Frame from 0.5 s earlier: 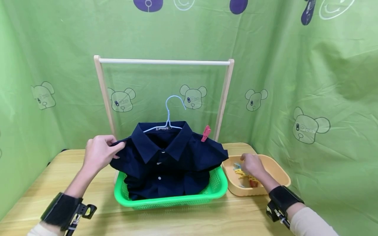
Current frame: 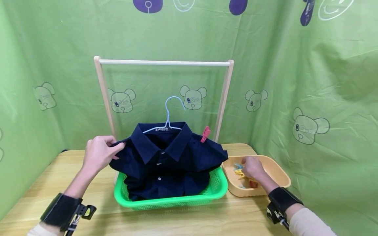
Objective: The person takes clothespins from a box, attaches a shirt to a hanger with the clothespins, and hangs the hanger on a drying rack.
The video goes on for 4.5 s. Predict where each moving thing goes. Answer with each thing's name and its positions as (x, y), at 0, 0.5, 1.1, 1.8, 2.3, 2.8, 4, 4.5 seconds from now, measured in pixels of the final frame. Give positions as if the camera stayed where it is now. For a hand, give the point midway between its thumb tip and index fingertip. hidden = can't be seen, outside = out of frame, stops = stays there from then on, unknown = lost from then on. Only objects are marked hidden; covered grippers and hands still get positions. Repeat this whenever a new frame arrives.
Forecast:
right hand: (253, 166) (253, 167) (253, 168) (254, 169) (255, 169) (256, 168) (246, 156) (243, 151)

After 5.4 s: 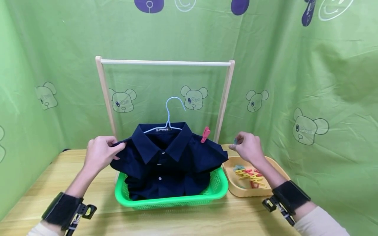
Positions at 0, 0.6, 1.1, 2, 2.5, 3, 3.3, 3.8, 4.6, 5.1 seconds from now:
turquoise clothespin: (235, 142) (233, 141) (229, 139) (218, 138) (211, 139) (200, 140) (194, 140) (185, 137) (166, 136) (153, 132)
right hand: (241, 144) (238, 142) (234, 139) (225, 136) (218, 136) (206, 136) (200, 138) (192, 137) (175, 137) (163, 134)

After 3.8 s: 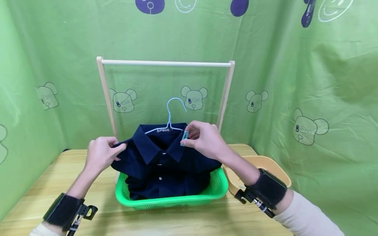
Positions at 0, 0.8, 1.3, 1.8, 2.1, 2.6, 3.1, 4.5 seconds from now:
turquoise clothespin: (185, 137) (167, 136) (154, 132) (146, 130) (142, 131) (135, 135) stops
right hand: (192, 137) (176, 137) (164, 133) (157, 132) (152, 132) (145, 136) (144, 139) (141, 136)

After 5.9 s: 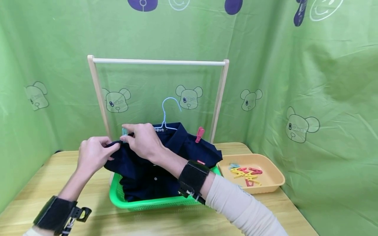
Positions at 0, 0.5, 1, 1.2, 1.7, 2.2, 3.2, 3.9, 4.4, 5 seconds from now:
navy button-up shirt: (164, 165) (164, 166) (164, 166) (163, 165) (163, 165) (163, 164) (163, 163) (161, 159) (160, 153) (159, 143)
light blue wire hanger: (164, 124) (164, 124) (164, 123) (164, 123) (162, 122) (163, 121) (161, 117) (160, 109) (159, 100) (156, 80)
red clothespin: (200, 135) (200, 135) (200, 134) (200, 134) (199, 133) (199, 132) (198, 122) (197, 119) (195, 111) (194, 93)
turquoise clothespin: (125, 134) (125, 134) (124, 135) (124, 135) (123, 135) (123, 134) (121, 131) (120, 123) (118, 115) (114, 95)
left hand: (127, 147) (127, 147) (127, 147) (126, 147) (126, 146) (126, 146) (124, 143) (122, 137) (120, 128) (114, 111)
right hand: (131, 131) (132, 132) (135, 131) (137, 130) (148, 130) (162, 124) (192, 129) (210, 136) (214, 141) (215, 146)

